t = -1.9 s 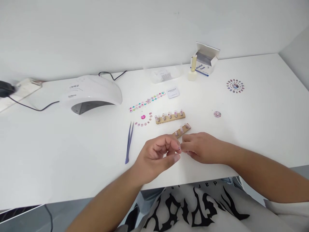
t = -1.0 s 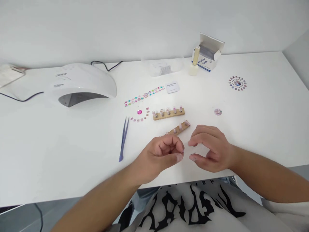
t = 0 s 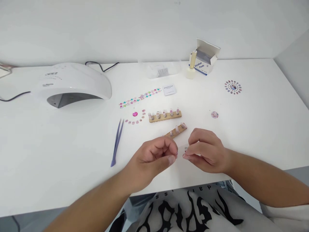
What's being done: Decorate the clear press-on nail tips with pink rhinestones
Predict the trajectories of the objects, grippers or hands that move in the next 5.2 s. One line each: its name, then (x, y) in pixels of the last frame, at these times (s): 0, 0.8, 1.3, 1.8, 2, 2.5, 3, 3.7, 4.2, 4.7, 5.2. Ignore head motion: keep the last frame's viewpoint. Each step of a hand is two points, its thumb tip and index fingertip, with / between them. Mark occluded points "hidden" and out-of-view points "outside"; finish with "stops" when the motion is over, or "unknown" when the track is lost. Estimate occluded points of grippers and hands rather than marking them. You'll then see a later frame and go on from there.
small pink rhinestone: (177, 155) (175, 156) (182, 155) (182, 155) (182, 154) (184, 152) (184, 153) stops
left hand: (176, 155)/(173, 158) (172, 157)/(171, 160) (179, 157)/(177, 160) (179, 156)/(177, 161) (178, 155)/(178, 160) (176, 158)/(178, 155) (180, 156)/(182, 159) (178, 155)/(178, 159) (178, 157)/(175, 163) (178, 158)/(180, 159) (179, 157)/(180, 162)
right hand: (186, 155)/(189, 159) (188, 150)/(185, 148) (183, 158)/(187, 149) (185, 156)/(185, 151) (185, 156)/(186, 150) (184, 154)/(190, 144) (184, 154)/(190, 142) (181, 157)/(188, 141) (183, 155)/(191, 144) (184, 157)/(192, 142) (184, 157)/(191, 147)

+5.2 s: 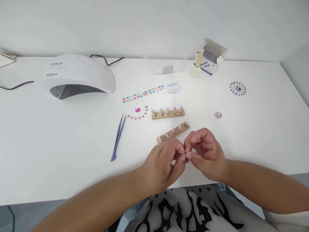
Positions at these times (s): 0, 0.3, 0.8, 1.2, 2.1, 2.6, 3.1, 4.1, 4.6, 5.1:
small pink rhinestone: (185, 153) (185, 155) (185, 152) (186, 152) (184, 151) (183, 152) (179, 149) (183, 148) (181, 146) (181, 145)
left hand: (181, 155)/(182, 160) (181, 155)/(183, 159) (182, 152)/(182, 159) (181, 152)/(181, 158) (180, 153)/(179, 157) (179, 152)/(179, 157) (174, 150)/(177, 153) (177, 150)/(180, 151) (176, 146)/(179, 147) (176, 146)/(181, 144)
right hand: (186, 155)/(194, 145) (185, 156)/(193, 146) (185, 156)/(193, 147) (190, 154)/(198, 140) (186, 152)/(191, 140) (184, 154)/(187, 144) (194, 149)/(197, 137) (198, 167)/(215, 148) (201, 164)/(215, 143) (203, 159)/(210, 136)

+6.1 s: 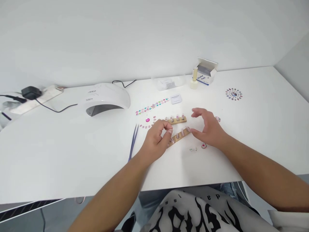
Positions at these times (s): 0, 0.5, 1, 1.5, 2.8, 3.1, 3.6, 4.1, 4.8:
small pink rhinestone: (171, 130) (185, 127) (187, 129) stops
left hand: (169, 130)/(170, 132) (182, 128)/(184, 131) (184, 129)/(184, 133) (185, 129)/(185, 131) (183, 129)/(186, 131) (183, 129)/(187, 132) (184, 129)/(186, 132) stops
right hand: (192, 129)/(192, 111) (188, 131)/(183, 118) (189, 130)/(181, 118) (189, 129)/(182, 111) stops

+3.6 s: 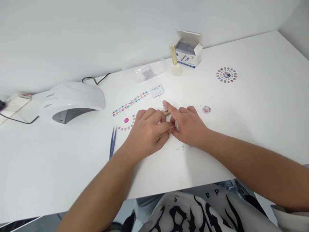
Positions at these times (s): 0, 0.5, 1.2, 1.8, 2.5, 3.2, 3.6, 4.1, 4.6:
small pink rhinestone: (173, 128) (172, 127) (172, 128) (152, 122) (163, 129) (165, 130) (166, 132) (169, 133) (172, 135)
left hand: (165, 128)/(170, 131) (167, 127)/(170, 130) (167, 127)/(171, 130) (149, 123)/(153, 119) (161, 134)/(161, 131) (162, 133)/(164, 134) (165, 134)/(167, 135) (166, 134)/(167, 137) (167, 137)/(167, 143)
right hand: (173, 125)/(163, 103) (173, 126)/(162, 104) (173, 126)/(163, 104) (171, 133)/(160, 116) (170, 139)/(164, 132) (167, 137)/(165, 132) (167, 134)/(170, 137) (170, 134)/(173, 137) (173, 137)/(177, 140)

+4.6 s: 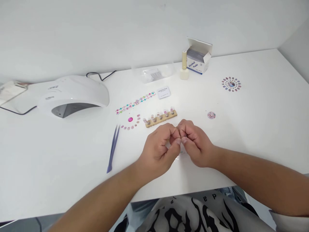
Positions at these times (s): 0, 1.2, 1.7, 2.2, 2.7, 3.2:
small pink rhinestone: (181, 138) (179, 133) (180, 135) (179, 135) (178, 139) (180, 144)
left hand: (176, 139)/(176, 145) (174, 136)/(177, 133) (176, 137)/(180, 136) (175, 139)/(177, 136) (173, 140)/(178, 140) (176, 144)/(179, 146)
right hand: (182, 140)/(186, 143) (182, 138)/(191, 128) (184, 137)/(193, 129) (185, 139)/(189, 124) (179, 139)/(184, 131) (179, 146)/(184, 130)

